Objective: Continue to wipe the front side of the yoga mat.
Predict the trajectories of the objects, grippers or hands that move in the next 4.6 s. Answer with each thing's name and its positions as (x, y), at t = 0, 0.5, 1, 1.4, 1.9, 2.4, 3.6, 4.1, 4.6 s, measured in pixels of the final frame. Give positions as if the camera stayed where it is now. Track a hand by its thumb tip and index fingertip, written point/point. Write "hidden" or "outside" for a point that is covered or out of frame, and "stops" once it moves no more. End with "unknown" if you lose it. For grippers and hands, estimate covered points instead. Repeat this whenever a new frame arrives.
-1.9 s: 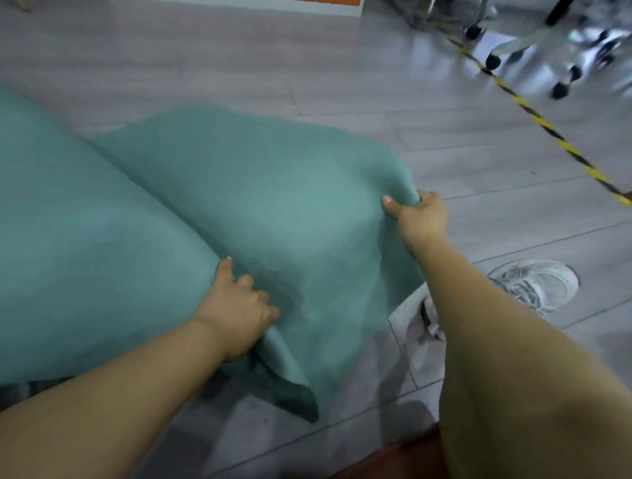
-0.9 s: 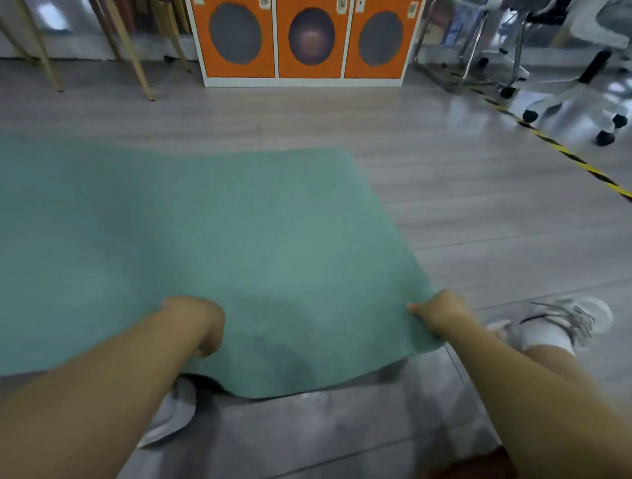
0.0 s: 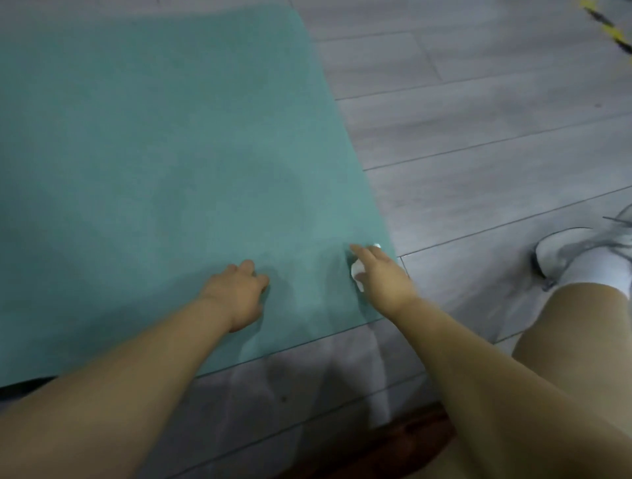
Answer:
white wipe: (358, 272) (344, 277) (346, 297) (376, 251) (373, 219) (363, 191) (349, 134) (339, 127) (317, 127)
left hand: (262, 300)/(262, 286) (262, 299)/(266, 264) (261, 299)/(266, 262) (253, 273)/(244, 240) (233, 251)/(227, 222) (216, 239)/(204, 210) (202, 198)/(178, 181) (206, 189)/(186, 181) (197, 187)/(176, 168)
right hand: (362, 273)/(353, 249) (351, 284)/(349, 274) (356, 305)/(351, 287) (374, 259)/(379, 249) (369, 223)/(378, 218) (365, 191)/(375, 188) (346, 142)/(355, 139) (340, 132)/(349, 124) (317, 128)/(320, 119)

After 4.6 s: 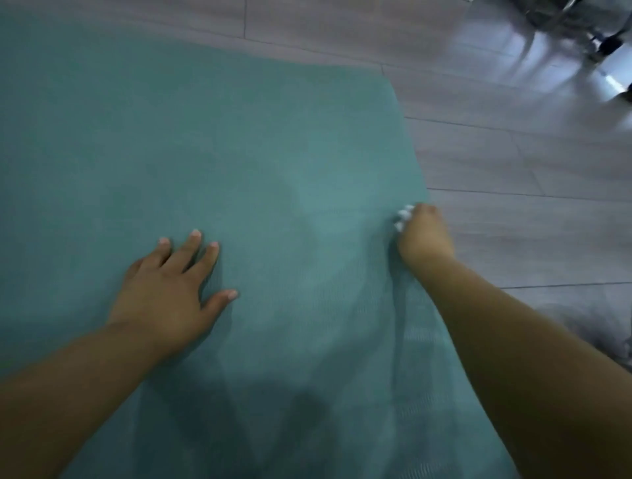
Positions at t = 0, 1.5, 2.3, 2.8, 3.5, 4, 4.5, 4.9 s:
green yoga mat: (188, 207) (188, 207) (188, 207) (32, 221) outside (172, 288) stops
white wipe: (404, 217) (224, 473) outside outside hidden hidden outside (461, 335)
left hand: (244, 282)/(217, 236) outside/(115, 441) outside outside unknown
right hand: (405, 219)/(408, 208) outside/(225, 464) outside outside unknown

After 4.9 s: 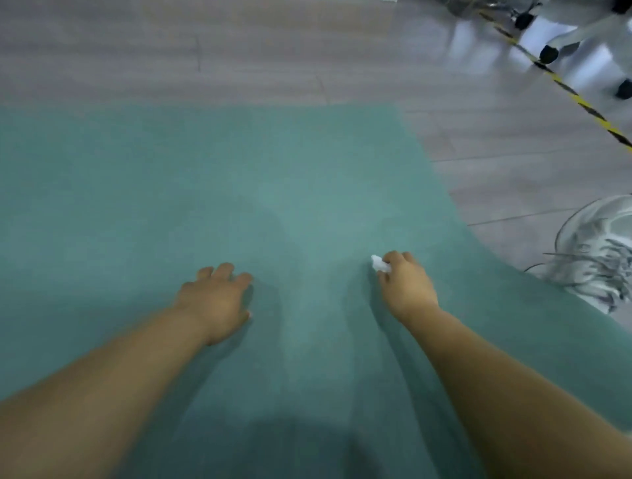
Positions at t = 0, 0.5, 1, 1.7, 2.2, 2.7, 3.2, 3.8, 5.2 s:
white wipe: (380, 264) (273, 258) (256, 297) (348, 296) (341, 329) (284, 397) outside outside (271, 408)
left hand: (255, 314)/(251, 277) (252, 312)/(237, 262) (233, 326)/(219, 277) (223, 383)/(206, 315) (206, 417)/(203, 342) outside/(185, 390) outside/(168, 423) outside/(165, 440) outside/(107, 432)
right hand: (384, 266)/(388, 266) (287, 269)/(280, 259) (272, 306)/(268, 302) (352, 307)/(347, 298) (349, 342)/(337, 333) (289, 408)/(286, 401) outside/(247, 462) outside (258, 441)/(258, 404)

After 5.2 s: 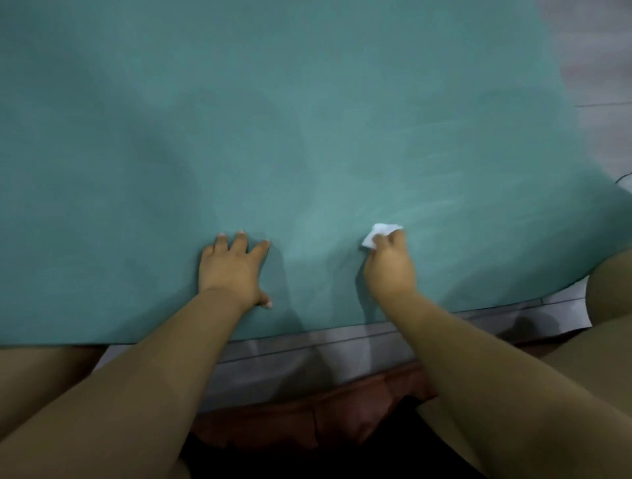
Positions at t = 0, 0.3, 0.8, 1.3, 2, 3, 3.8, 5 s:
green yoga mat: (237, 148) (237, 148) (237, 148) (237, 148) (237, 148) (237, 148) (237, 148) (184, 103)
white wipe: (379, 235) (286, 285) (270, 292) (308, 193) (264, 209) (354, 116) (278, 288) (425, 242)
left hand: (274, 301)/(264, 234) (253, 265)/(246, 216) (251, 260)/(243, 198) (245, 230)/(243, 206) (248, 212)/(229, 167) (252, 209)/(229, 172) (251, 280)/(241, 242) (242, 241)/(236, 246)
right hand: (370, 255)/(367, 233) (295, 293)/(282, 283) (292, 306)/(288, 302) (317, 216)/(308, 195) (277, 231)/(263, 219) (346, 123)/(348, 112) (300, 338)/(290, 304) (432, 266)/(401, 241)

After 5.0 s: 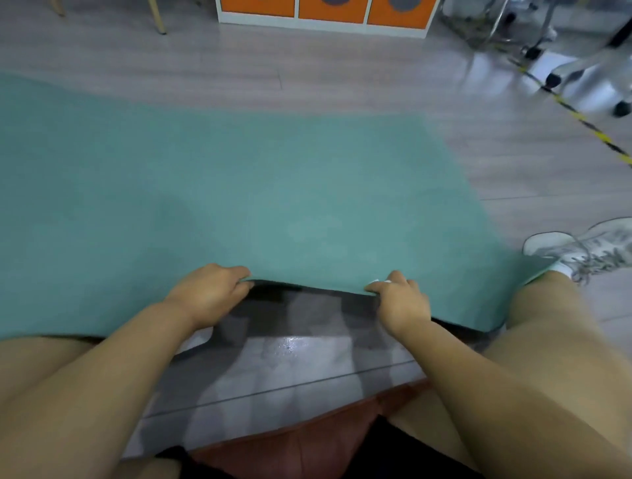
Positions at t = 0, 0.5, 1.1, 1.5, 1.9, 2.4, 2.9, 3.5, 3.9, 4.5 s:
green yoga mat: (207, 198) (153, 169) (265, 175) (315, 222) stops
white wipe: (379, 282) (398, 130) outside (522, 242) (454, 217) (393, 219) (396, 197) (378, 200) (381, 202) (386, 228)
left hand: (249, 278)/(243, 284) (240, 223)/(233, 237) (436, 227)/(418, 220) (393, 298)/(372, 299) (316, 262)/(309, 245) (293, 269)/(291, 252) (289, 243)/(280, 215) (287, 243)/(280, 221) (286, 267)/(282, 234) (284, 287)/(280, 251)
right hand: (386, 299)/(363, 284) (414, 150)/(395, 141) outside/(612, 137) (550, 258)/(510, 245) (474, 233)/(446, 221) (400, 223)/(390, 220) (393, 206)/(394, 202) (369, 203)/(365, 208) (379, 203)/(377, 204) (381, 234)/(384, 239)

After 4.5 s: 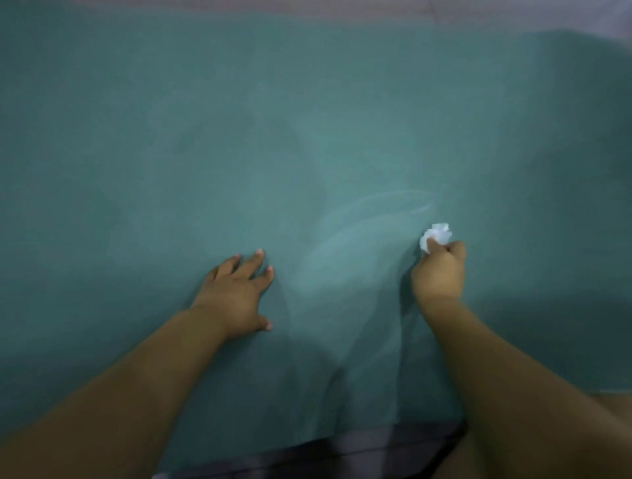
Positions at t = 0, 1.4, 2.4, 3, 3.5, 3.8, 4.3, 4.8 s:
white wipe: (436, 236) (268, 398) (304, 351) (254, 348) (329, 258) (195, 368) (236, 259) (288, 178)
left hand: (275, 321)/(274, 260) (252, 371)/(254, 314) (199, 378)/(203, 323) (175, 335)/(184, 301) (167, 326)/(177, 304) (157, 306)/(166, 276) (166, 309)/(166, 237) (166, 280)/(169, 237)
right hand: (426, 243)/(430, 254) (258, 412)/(259, 386) (307, 373)/(301, 350) (243, 368)/(242, 367) (316, 271)/(313, 276) (198, 379)/(206, 381) (246, 258)/(242, 267) (289, 191)/(278, 184)

